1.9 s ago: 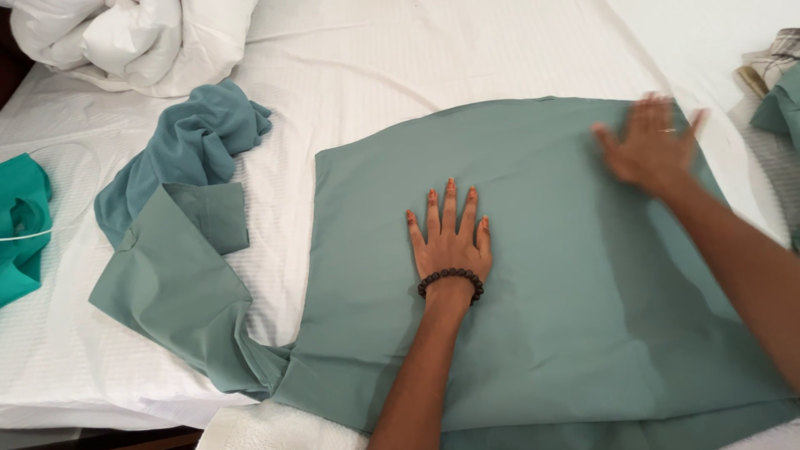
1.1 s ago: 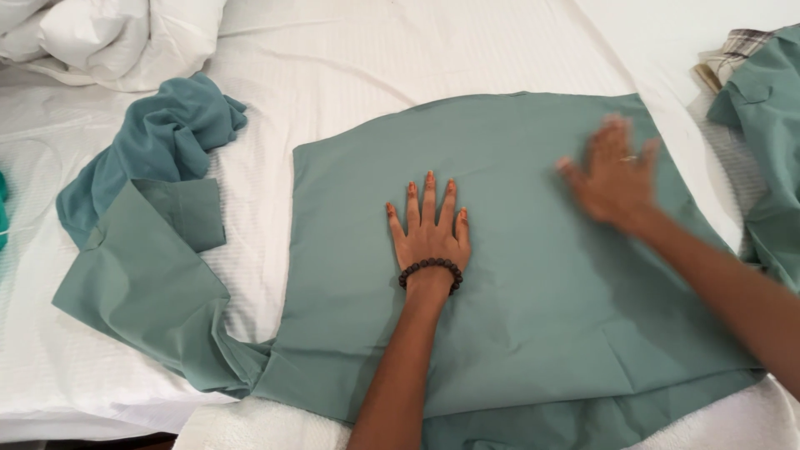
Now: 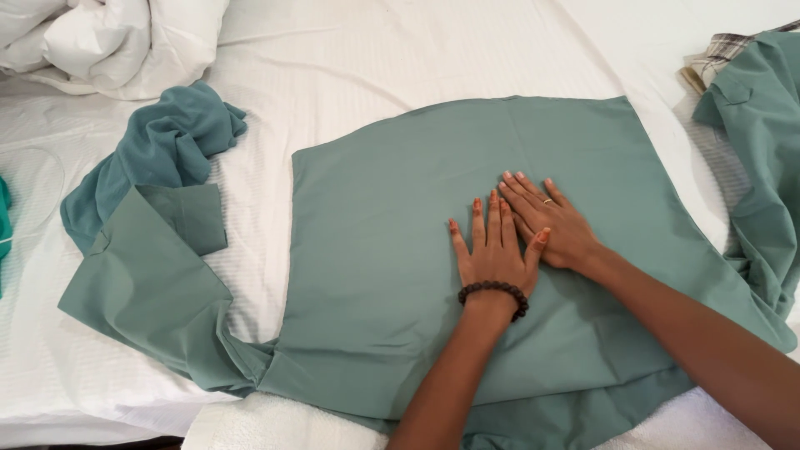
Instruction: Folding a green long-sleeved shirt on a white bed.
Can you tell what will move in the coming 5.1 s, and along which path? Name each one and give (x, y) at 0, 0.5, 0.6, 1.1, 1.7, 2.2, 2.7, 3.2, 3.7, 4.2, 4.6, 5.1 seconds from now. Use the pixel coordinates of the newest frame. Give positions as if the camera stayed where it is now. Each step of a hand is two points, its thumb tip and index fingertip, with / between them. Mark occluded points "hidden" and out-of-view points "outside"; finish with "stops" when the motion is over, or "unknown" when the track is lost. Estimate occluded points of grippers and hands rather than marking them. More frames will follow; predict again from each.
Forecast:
left hand: (538, 234)/(497, 201) (364, 238)/(321, 230) (351, 237)/(303, 237) (467, 172)/(435, 148) (417, 177)/(376, 154) (456, 135)/(428, 111) (345, 158)/(302, 148) (468, 173)/(458, 148) (410, 142)/(389, 124) (371, 182)/(328, 167) (425, 202)/(413, 174) (371, 221)/(319, 210)
right hand: (512, 221)/(504, 186) (512, 216)/(504, 183) (512, 215)/(505, 183) (514, 217)/(506, 184) (515, 219)/(506, 185) (514, 220)/(505, 186) (513, 220)/(505, 186) (479, 207)/(475, 170) (515, 125)/(539, 92) (525, 158)/(551, 118) (480, 200)/(490, 161) (608, 182)/(659, 159)

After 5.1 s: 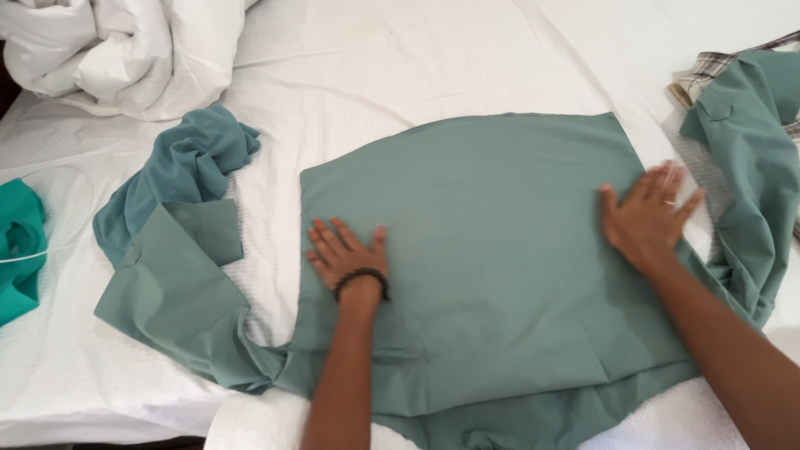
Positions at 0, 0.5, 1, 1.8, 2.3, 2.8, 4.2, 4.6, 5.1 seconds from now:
green long-sleeved shirt: (481, 294) (481, 294) (481, 294) (481, 294) (481, 294) (481, 294) (478, 238) (473, 236) (519, 228)
left hand: (380, 228)/(330, 218) (470, 251)/(439, 222) (388, 261)/(362, 242) (452, 249)/(436, 223) (375, 246)/(337, 239) (395, 226)/(368, 203) (378, 255)/(366, 194) (336, 253)/(309, 205) (387, 310)/(387, 254)
right hand: (605, 190)/(653, 167) (480, 262)/(488, 226) (587, 230)/(622, 209) (507, 239)/(513, 206) (563, 210)/(603, 188) (550, 201)/(580, 169) (627, 165)/(638, 139) (620, 276)/(684, 254) (638, 106)/(605, 96)

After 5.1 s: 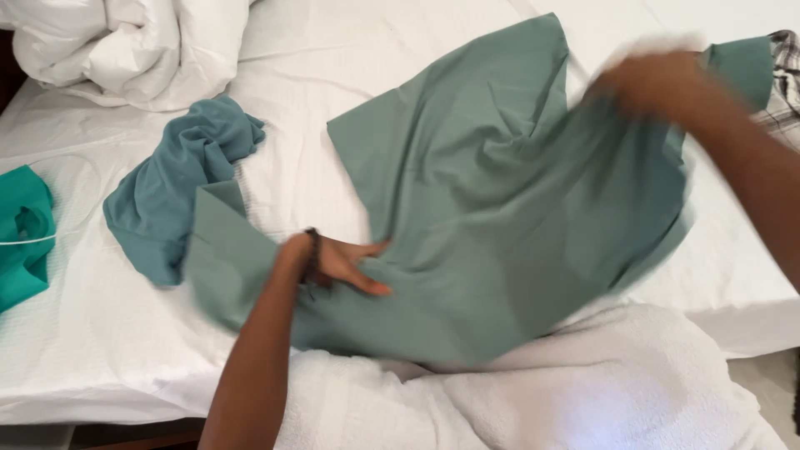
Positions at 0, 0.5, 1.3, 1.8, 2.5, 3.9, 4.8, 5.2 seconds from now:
green long-sleeved shirt: (512, 219) (538, 175) (533, 162) (543, 157) (537, 161) (567, 153) (552, 157) (541, 162)
left hand: (385, 297)/(385, 245) (353, 198)/(387, 165) (344, 134)/(325, 120) (314, 185)/(324, 188) (314, 154)/(277, 159) (582, 196)/(549, 121) (355, 272)/(321, 253) (328, 293)/(307, 283)
right hand: (626, 101)/(596, 91) (518, 243)/(538, 236) (629, 210)/(630, 172) (663, 159)/(708, 124) (660, 196)/(667, 176) (678, 194)/(687, 171) (613, 187)/(591, 177) (580, 175)/(581, 150)

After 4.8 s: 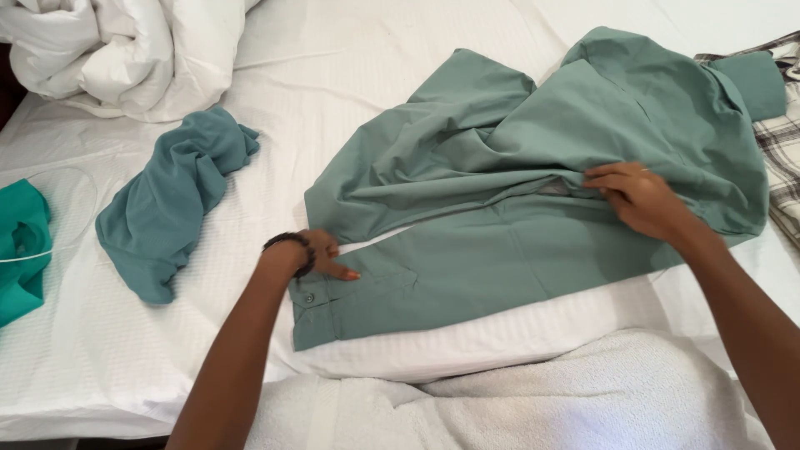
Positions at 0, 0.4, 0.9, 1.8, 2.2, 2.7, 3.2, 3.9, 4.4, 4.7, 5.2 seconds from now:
left hand: (352, 282)/(319, 263) (325, 304)/(305, 293) (359, 223)/(332, 233) (360, 249)/(325, 227) (315, 292)/(284, 298) (279, 267)/(258, 262) (467, 277)/(436, 235) (515, 253)/(472, 214) (403, 244)/(376, 225) (395, 243)/(373, 224) (413, 245)/(388, 222)
right hand: (615, 193)/(592, 182) (581, 180)/(582, 154) (595, 182)/(615, 151) (636, 180)/(640, 176) (715, 192)/(773, 185) (728, 232)/(776, 211) (551, 204)/(544, 174) (488, 239)/(488, 200) (445, 252)/(447, 212) (437, 262)/(435, 218) (528, 209)/(557, 175)

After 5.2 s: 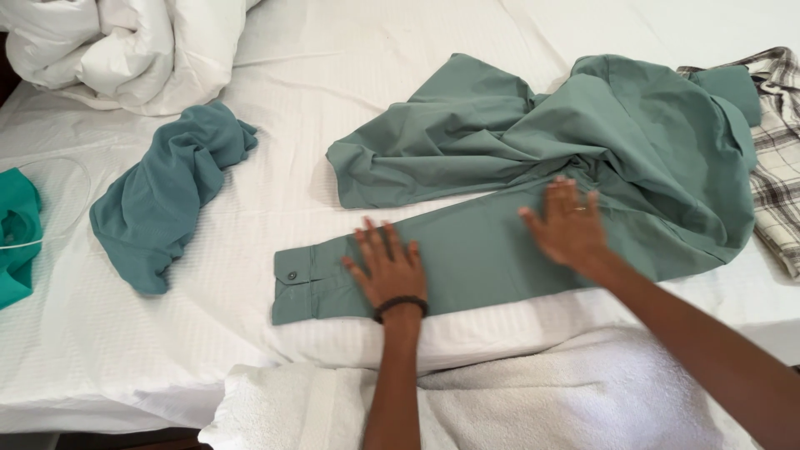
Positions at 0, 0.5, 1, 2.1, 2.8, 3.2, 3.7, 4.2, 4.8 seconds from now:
left hand: (413, 243)/(389, 220) (460, 256)/(443, 227) (488, 242)/(462, 218) (355, 247)/(331, 233) (409, 238)/(390, 215) (466, 247)/(444, 218) (474, 257)/(458, 228) (527, 232)/(471, 202) (366, 246)/(345, 229)
right hand: (525, 213)/(553, 181) (588, 263)/(580, 216) (526, 209)/(533, 177) (510, 218)/(523, 180) (549, 222)/(550, 181) (481, 240)/(494, 199) (616, 234)/(624, 191) (504, 224)/(522, 184) (494, 220)/(518, 185)

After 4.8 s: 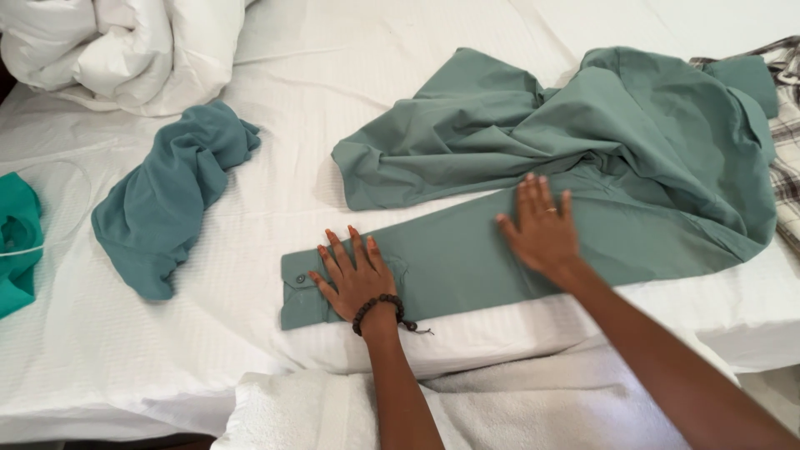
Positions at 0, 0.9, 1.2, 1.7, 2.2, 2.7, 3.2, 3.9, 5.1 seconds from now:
left hand: (371, 245)/(349, 227) (373, 243)/(341, 229) (468, 249)/(446, 220) (466, 250)/(446, 220) (479, 244)/(441, 216) (536, 236)/(481, 204) (438, 236)/(385, 221) (369, 244)/(344, 227) (472, 222)/(439, 197)
right hand: (501, 216)/(524, 181) (538, 202)/(562, 171) (476, 276)/(466, 232) (607, 219)/(625, 186) (496, 233)/(493, 193) (533, 201)/(565, 166) (536, 200)/(563, 167) (392, 293)/(390, 252) (490, 231)/(485, 195)

